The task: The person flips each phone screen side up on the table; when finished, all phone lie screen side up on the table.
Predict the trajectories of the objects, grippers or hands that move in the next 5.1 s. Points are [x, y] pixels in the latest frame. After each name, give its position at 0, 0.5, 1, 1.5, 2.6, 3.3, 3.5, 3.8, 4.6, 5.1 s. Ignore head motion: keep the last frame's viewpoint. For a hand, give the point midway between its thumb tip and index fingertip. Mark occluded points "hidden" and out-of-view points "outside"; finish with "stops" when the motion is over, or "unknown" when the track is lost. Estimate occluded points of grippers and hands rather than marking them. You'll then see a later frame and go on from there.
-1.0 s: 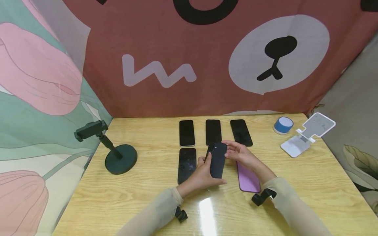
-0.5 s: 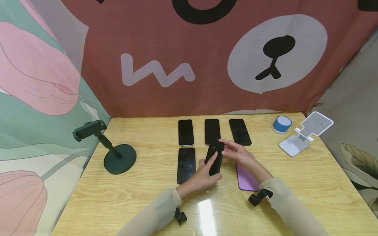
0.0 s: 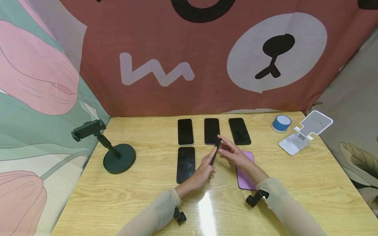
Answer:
black smartphone: [214, 155] [213, 158] [215, 160] [217, 162] stops
left hand: [217, 156] [213, 153] [210, 155] [212, 160] [213, 166] [213, 164] [213, 163] [212, 162] [212, 160] [217, 154]
right hand: [221, 143] [220, 144] [221, 146] [223, 147] [223, 148] [222, 149] [222, 149] [223, 149] [225, 148] [230, 146]

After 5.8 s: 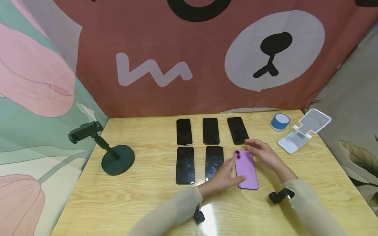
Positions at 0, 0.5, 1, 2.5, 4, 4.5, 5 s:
purple-backed smartphone: [246, 170] [246, 170] [246, 169] [244, 163] [239, 160] [240, 157] [242, 154]
left hand: [243, 165] [250, 175] [248, 179] [244, 170] [244, 166] [248, 163] [250, 158]
right hand: [248, 144] [252, 150] [252, 154] [251, 152] [248, 149] [248, 146] [249, 142]

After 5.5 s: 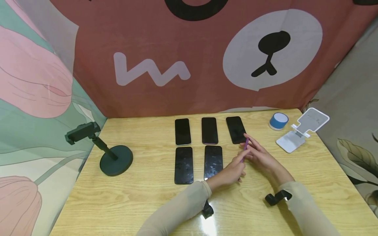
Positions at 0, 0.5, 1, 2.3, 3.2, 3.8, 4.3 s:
purple-backed smartphone: [245, 153] [244, 158] [245, 161] [248, 163] stops
left hand: [249, 156] [244, 154] [243, 159] [246, 165] [242, 162] stops
right hand: [248, 140] [247, 144] [246, 146] [249, 147] stops

